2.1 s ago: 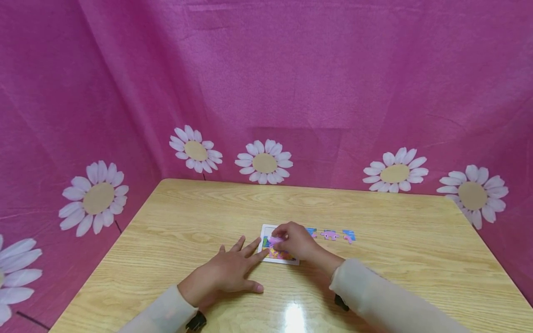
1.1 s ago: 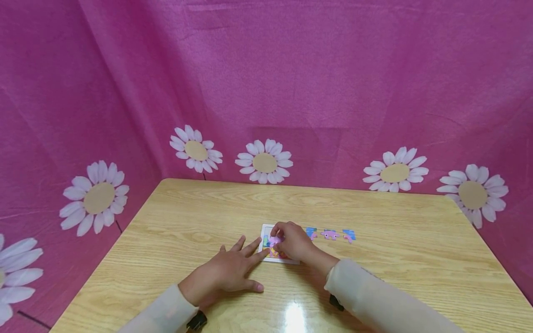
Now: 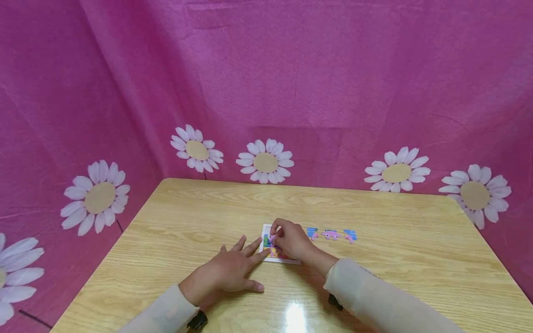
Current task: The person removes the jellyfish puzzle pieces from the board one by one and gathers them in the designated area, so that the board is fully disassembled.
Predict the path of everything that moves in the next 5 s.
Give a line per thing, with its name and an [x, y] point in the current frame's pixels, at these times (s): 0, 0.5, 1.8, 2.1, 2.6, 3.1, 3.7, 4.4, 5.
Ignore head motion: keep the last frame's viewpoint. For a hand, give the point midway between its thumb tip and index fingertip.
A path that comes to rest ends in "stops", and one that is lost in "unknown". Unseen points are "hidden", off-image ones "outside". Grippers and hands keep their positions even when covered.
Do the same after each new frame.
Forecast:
green and pink puzzle piece: [269, 240] [273, 238] [306, 245] [312, 247] [313, 249] [313, 250] [313, 250] [313, 251] hidden
right hand: [276, 234] [279, 232] [311, 238] [316, 241] [318, 244] [318, 244] [317, 244] [309, 241] [291, 237]

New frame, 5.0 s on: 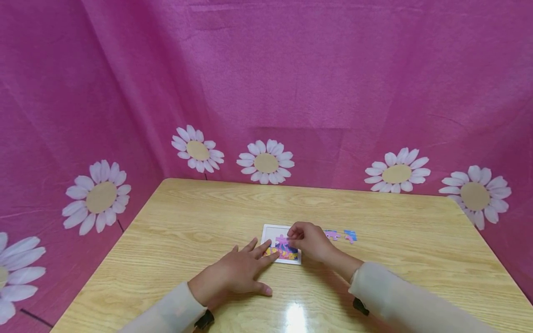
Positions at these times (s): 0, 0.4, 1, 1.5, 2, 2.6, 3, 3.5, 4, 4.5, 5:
pink and purple puzzle piece: [282, 242] [282, 243] [282, 242] [282, 242] [282, 241] [281, 241] [282, 240] [291, 240] [310, 242] [330, 246] [333, 250]
right hand: [292, 237] [286, 238] [285, 238] [284, 237] [285, 235] [282, 235] [285, 233] [294, 232] [311, 234] [329, 240] [332, 243]

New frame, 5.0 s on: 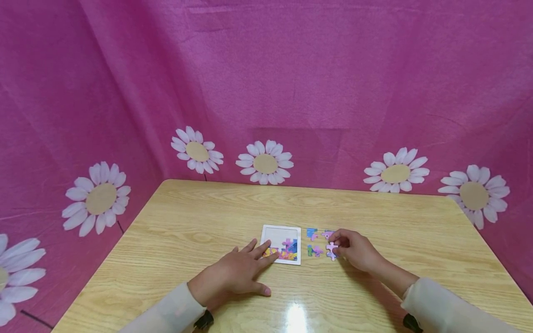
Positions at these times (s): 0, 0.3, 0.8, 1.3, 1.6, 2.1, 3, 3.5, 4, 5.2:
pink and dark blue puzzle piece: [291, 244] [291, 244] [291, 244] [291, 244] [291, 244] [291, 244] [291, 244] [290, 244] [296, 242] [337, 245]
right hand: [332, 243] [331, 244] [331, 244] [323, 239] [313, 238] [298, 238] [296, 241] [295, 238] [301, 236] [340, 241]

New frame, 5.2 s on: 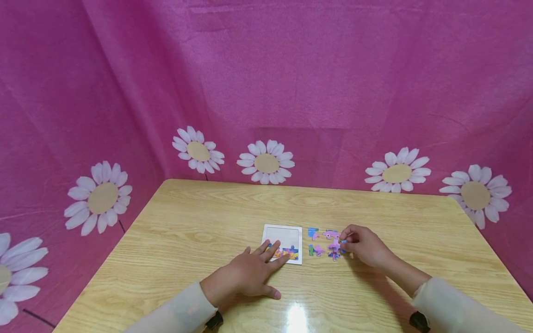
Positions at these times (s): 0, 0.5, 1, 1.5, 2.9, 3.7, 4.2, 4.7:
pink and dark blue puzzle piece: [338, 245] [351, 250] stops
right hand: [341, 241] [352, 244] [353, 246] [354, 247] [341, 239] [305, 236] [284, 242] [277, 250]

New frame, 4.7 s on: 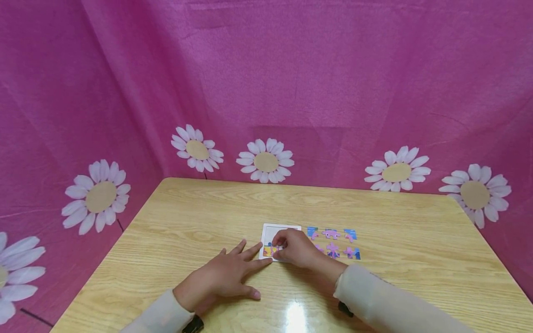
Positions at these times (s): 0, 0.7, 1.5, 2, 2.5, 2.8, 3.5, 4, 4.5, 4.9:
yellow corner puzzle piece with blue tab: [268, 251] [268, 251] [268, 249] [271, 248] [280, 249] [290, 251] [312, 263] [316, 267] stops
right hand: [277, 249] [278, 249] [276, 245] [278, 241] [289, 242] [298, 243] [318, 255] stops

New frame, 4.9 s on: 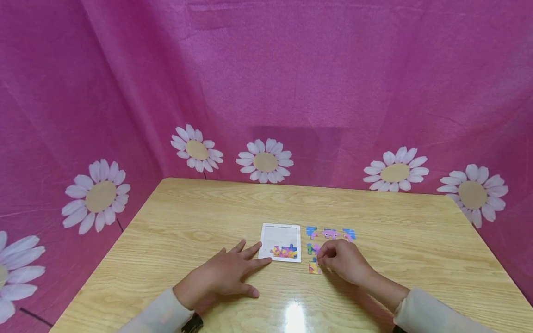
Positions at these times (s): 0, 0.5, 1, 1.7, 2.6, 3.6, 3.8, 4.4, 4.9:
orange and pink puzzle piece: [280, 252] [280, 252] [280, 252] [280, 251] [279, 250] [285, 249] [290, 250] [313, 255] [331, 264]
right hand: [320, 257] [304, 252] [289, 247] [286, 250] [286, 248] [290, 244] [295, 245] [315, 250] [333, 258]

